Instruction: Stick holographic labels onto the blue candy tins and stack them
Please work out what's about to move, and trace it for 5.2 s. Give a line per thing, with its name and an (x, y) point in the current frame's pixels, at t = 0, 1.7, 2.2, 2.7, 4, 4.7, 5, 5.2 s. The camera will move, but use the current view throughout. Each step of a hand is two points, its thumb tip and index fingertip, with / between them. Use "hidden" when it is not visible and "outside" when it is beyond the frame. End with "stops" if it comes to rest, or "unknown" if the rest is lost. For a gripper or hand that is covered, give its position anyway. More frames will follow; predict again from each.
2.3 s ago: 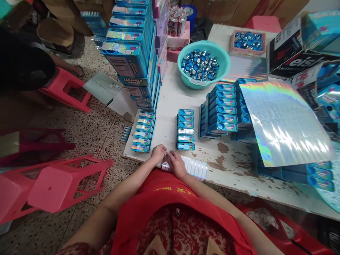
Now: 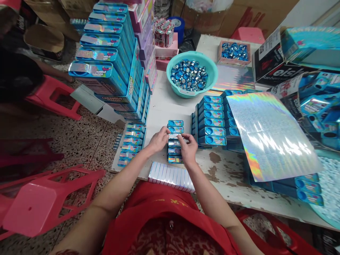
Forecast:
row of blue candy tins: (175, 142) (176, 141) (129, 160) (168, 142) (173, 140) stops
partly used holographic label sheet: (172, 176) (172, 176) (172, 176) (172, 176) (186, 172) (189, 184) (186, 188) (189, 193)
left hand: (167, 135)/(170, 134) (172, 139)/(169, 134) (103, 153)/(127, 143) (159, 136)/(168, 132) (168, 163)/(159, 147) (169, 183)/(156, 169) (164, 189)/(153, 177) (167, 194)/(157, 182)

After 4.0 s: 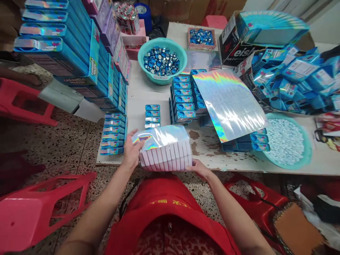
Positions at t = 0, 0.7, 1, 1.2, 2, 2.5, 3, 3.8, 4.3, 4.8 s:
partly used holographic label sheet: (165, 148) (168, 157) (165, 160) (167, 163) (151, 165) (155, 165) (158, 162) stops
left hand: (146, 141)/(137, 130) (145, 155)/(134, 147) (141, 160)/(131, 153) (146, 166)/(138, 159) (131, 164)/(132, 160) (136, 163)/(135, 165) (170, 154)/(172, 153) (164, 153)/(163, 155) (158, 157)/(156, 159) (152, 157)/(151, 161)
right hand: (185, 168)/(181, 163) (190, 175)/(190, 172) (189, 177)/(186, 169) (191, 155)/(189, 142) (172, 156)/(172, 152) (173, 158)/(176, 159) (173, 156)/(175, 151) (177, 150)/(178, 152) (166, 153)/(168, 157) (166, 152)/(167, 152)

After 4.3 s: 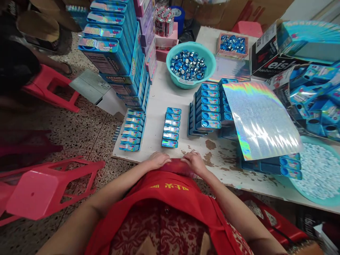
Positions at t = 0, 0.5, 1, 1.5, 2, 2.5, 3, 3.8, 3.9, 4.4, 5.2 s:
partly used holographic label sheet: (174, 167) (173, 165) (170, 163) (170, 161) (173, 163) (173, 162) (172, 162) (172, 159) stops
small holographic label: hidden hidden hidden hidden hidden hidden (188, 157) (183, 143) (174, 136) (170, 116) (172, 116)
left hand: (172, 160)/(169, 162) (166, 159)/(164, 163) (160, 157)/(158, 161) (155, 152)/(152, 157) (184, 156)/(184, 155) (189, 153)/(188, 156) (187, 152)/(187, 156) (182, 144)/(181, 147) (173, 137)/(174, 139) (163, 113)/(167, 112) (155, 133)/(157, 134)
right hand: (180, 158)/(181, 162) (181, 157)/(181, 157) (170, 155)/(171, 158) (175, 156)/(176, 153) (187, 156)/(186, 154) (194, 155)/(192, 152) (191, 161)/(189, 157) (188, 140)/(188, 142) (180, 134)/(181, 136) (174, 115)/(175, 117) (182, 131)/(183, 125)

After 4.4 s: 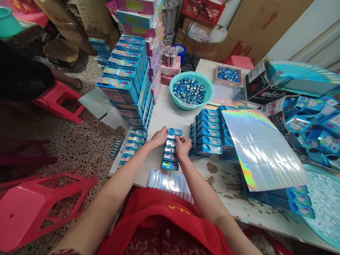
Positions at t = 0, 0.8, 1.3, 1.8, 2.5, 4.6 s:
small holographic label: hidden hidden hidden (192, 181) (206, 184) hidden
left hand: (166, 134)/(169, 133) (156, 153)/(159, 154) (175, 168)/(174, 168) (192, 176)/(191, 177) (205, 177)/(208, 175) unknown
right hand: (177, 136)/(177, 138) (184, 154)/(185, 147) (194, 178)/(194, 173) (197, 184)/(195, 177) (210, 186)/(210, 188) unknown

